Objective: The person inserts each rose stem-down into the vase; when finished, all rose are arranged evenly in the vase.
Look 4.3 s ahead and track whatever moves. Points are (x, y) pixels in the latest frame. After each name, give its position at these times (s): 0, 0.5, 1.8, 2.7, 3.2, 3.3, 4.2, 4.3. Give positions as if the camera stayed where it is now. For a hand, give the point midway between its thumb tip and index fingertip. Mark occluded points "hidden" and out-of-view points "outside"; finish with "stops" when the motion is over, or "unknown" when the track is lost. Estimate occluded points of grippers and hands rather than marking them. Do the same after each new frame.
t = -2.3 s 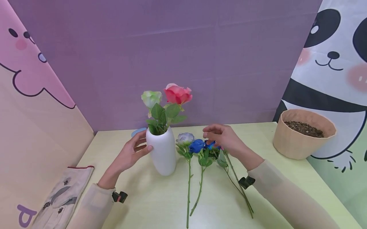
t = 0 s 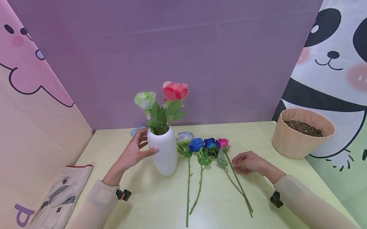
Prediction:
magenta rose: (235, 173) (235, 173) (238, 169) (231, 152) (227, 141) (226, 139) (223, 123) (222, 122)
right hand: (238, 162) (236, 164) (239, 160) (235, 142) (233, 134) (232, 133) (228, 121) (228, 120)

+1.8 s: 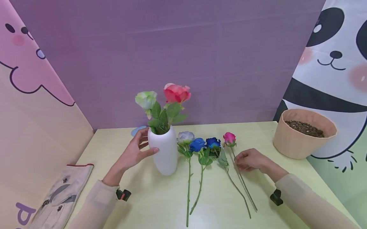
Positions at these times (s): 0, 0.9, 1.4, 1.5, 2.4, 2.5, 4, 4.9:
magenta rose: (239, 169) (231, 152) (228, 141) (226, 139) (222, 123) (221, 123) (218, 108) (206, 108)
right hand: (240, 160) (236, 142) (233, 135) (233, 133) (229, 121) (228, 120) (223, 107) (205, 110)

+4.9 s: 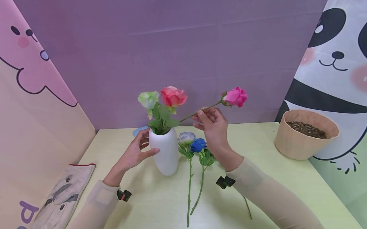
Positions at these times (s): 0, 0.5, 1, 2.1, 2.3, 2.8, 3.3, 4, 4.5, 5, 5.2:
magenta rose: (206, 109) (198, 110) (195, 108) (186, 105) (184, 105) (184, 106) (178, 108) (176, 114) stops
right hand: (206, 111) (196, 114) (193, 114) (186, 114) (185, 114) (185, 114) (181, 118) (180, 125) (193, 128) (205, 136) (208, 139)

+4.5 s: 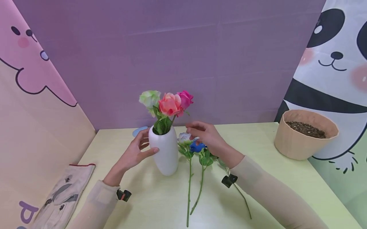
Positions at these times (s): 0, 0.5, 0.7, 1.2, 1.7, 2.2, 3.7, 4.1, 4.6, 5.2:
right hand: (193, 128) (205, 136) (208, 139) (219, 145) (226, 151) (231, 156) (234, 170) (233, 170) (232, 169) (229, 167)

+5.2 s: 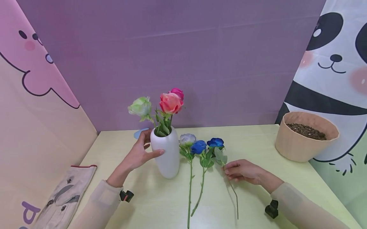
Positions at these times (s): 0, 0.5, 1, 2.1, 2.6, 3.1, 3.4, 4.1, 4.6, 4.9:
dark blue rose with thin stem: (225, 172) (226, 163) (227, 149) (220, 130) (217, 122) (217, 113) (216, 112) (205, 111) (196, 112) (194, 111)
right hand: (229, 169) (231, 159) (230, 147) (225, 127) (223, 118) (221, 112) (222, 109) (204, 114) (195, 116) (194, 115)

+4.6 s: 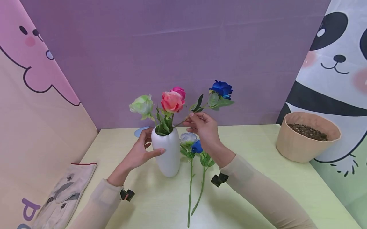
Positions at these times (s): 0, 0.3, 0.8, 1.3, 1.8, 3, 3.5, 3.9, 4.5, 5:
dark blue rose with thin stem: (197, 111) (195, 110) (192, 108) (184, 110) (183, 109) (179, 113) stops
right hand: (197, 115) (195, 114) (194, 113) (185, 117) (185, 115) (182, 121) (187, 125) (197, 133) (204, 149) (205, 159)

